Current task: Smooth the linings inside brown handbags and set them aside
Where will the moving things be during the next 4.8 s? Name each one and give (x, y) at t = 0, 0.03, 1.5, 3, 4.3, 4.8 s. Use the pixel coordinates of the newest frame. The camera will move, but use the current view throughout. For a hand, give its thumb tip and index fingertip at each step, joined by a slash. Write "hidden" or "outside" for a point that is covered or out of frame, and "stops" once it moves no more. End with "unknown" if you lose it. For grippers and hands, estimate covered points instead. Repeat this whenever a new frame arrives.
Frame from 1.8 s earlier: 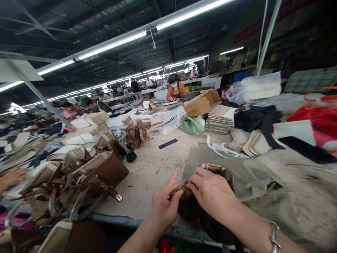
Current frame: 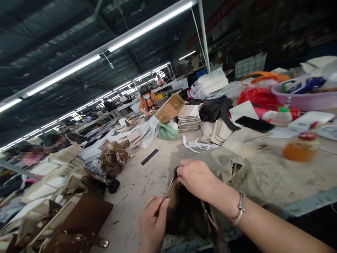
brown handbag: (190, 211) (191, 212) (189, 206) (190, 199) (186, 199) (186, 195)
left hand: (167, 200)/(169, 204) (167, 200)/(170, 204) (174, 179)/(171, 169) (173, 170)/(171, 175) (180, 171)/(179, 170) (174, 166)/(174, 172)
right hand: (179, 177)/(182, 179) (180, 176)/(184, 178) (181, 171)/(182, 174) (198, 167)/(198, 172) (184, 163)/(186, 167) (185, 165)/(179, 147)

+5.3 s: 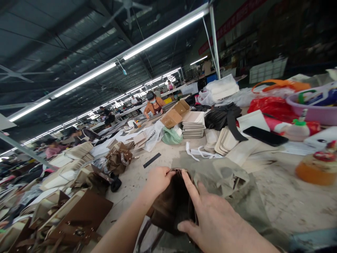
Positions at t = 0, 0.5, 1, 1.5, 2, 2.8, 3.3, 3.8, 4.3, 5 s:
brown handbag: (176, 207) (184, 217) (188, 224) (190, 220) (189, 217) (187, 213) stops
left hand: (174, 171)/(170, 178) (156, 188)/(151, 198) (178, 191)/(182, 183) (184, 187)/(183, 188) (181, 181)/(179, 184) (183, 189)/(179, 192) (179, 178)/(178, 184) (178, 178)/(177, 183) (179, 181)/(176, 185) (178, 179)/(176, 182)
right hand: (186, 223)/(186, 172) (210, 180)/(203, 151) (199, 189)/(192, 173) (196, 192)/(194, 190) (195, 182)/(193, 184) (195, 179)/(188, 171) (193, 178)/(186, 171) (189, 182)/(186, 176) (190, 178)/(188, 182) (188, 177)/(187, 181)

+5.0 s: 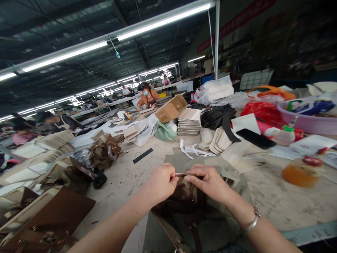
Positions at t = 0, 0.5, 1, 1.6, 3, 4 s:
brown handbag: (184, 214) (185, 212) (183, 210) (181, 208) (183, 233) (191, 217)
left hand: (174, 179)/(173, 182) (175, 177)/(174, 181) (171, 181)/(170, 181) (168, 173)/(166, 178) (177, 197)/(176, 195) (184, 175)/(182, 180)
right hand: (187, 177)/(185, 181) (184, 180)/(181, 171) (183, 173)/(183, 178) (183, 173)/(183, 181) (196, 194)/(203, 208) (198, 186)/(203, 191)

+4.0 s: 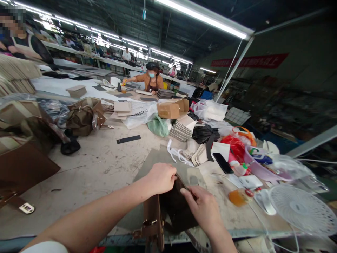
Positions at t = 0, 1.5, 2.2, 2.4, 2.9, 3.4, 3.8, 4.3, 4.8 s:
left hand: (175, 177)/(171, 180) (170, 183)/(174, 183) (173, 177)/(172, 179) (174, 176)/(172, 179) (171, 181)/(177, 168) (171, 179)/(173, 178) (170, 178)/(172, 181) (166, 180)/(170, 171) (167, 177)/(167, 176)
right hand: (184, 189)/(185, 193) (184, 188)/(185, 196) (181, 181)/(179, 182) (179, 182)/(180, 186) (182, 180)/(183, 185) (177, 185)/(179, 179) (179, 178)/(180, 181) stops

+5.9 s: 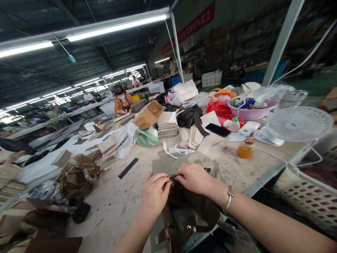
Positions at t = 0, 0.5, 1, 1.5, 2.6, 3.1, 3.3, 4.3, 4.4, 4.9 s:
left hand: (168, 181)/(171, 182) (168, 184)/(170, 179) (168, 182)/(169, 179) (167, 183)/(167, 183) (167, 181)/(166, 179) (166, 181)/(165, 171) (166, 183)/(165, 173) (164, 180)/(166, 184) stops
right hand: (177, 176)/(181, 178) (178, 177)/(182, 179) (177, 177)/(181, 180) (177, 177)/(181, 180) (176, 179)/(182, 180) (173, 181)/(172, 176) (172, 179)/(173, 179) (171, 180)/(169, 171) (172, 177)/(171, 174) (174, 176)/(173, 177)

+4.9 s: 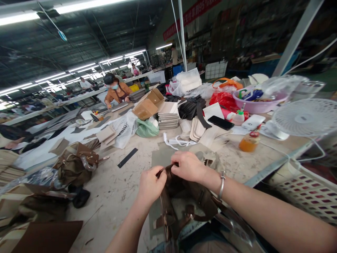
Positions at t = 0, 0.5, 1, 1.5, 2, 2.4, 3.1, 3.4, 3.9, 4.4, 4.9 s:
grey-green cloth: (211, 162) (211, 162) (211, 162) (211, 162) (204, 173) (198, 164) (176, 154) (176, 159) (173, 159) (176, 154) (176, 159)
left hand: (163, 171)/(167, 172) (162, 171)/(166, 170) (163, 171)/(166, 174) (169, 177)/(171, 162) (168, 173)/(170, 167) (174, 177)/(176, 166) (170, 168)/(173, 173) (167, 169)/(171, 175) (169, 167)/(172, 172) (170, 167)/(174, 171) (171, 168)/(174, 169)
right hand: (175, 166)/(174, 167) (173, 169)/(171, 166) (171, 171)/(173, 168) (183, 179)/(178, 164) (204, 159)/(199, 155) (204, 160)/(205, 146) (180, 164)/(183, 166) (178, 165)/(177, 163) (180, 160)/(181, 166) (184, 162)/(183, 165) (181, 159)/(179, 163)

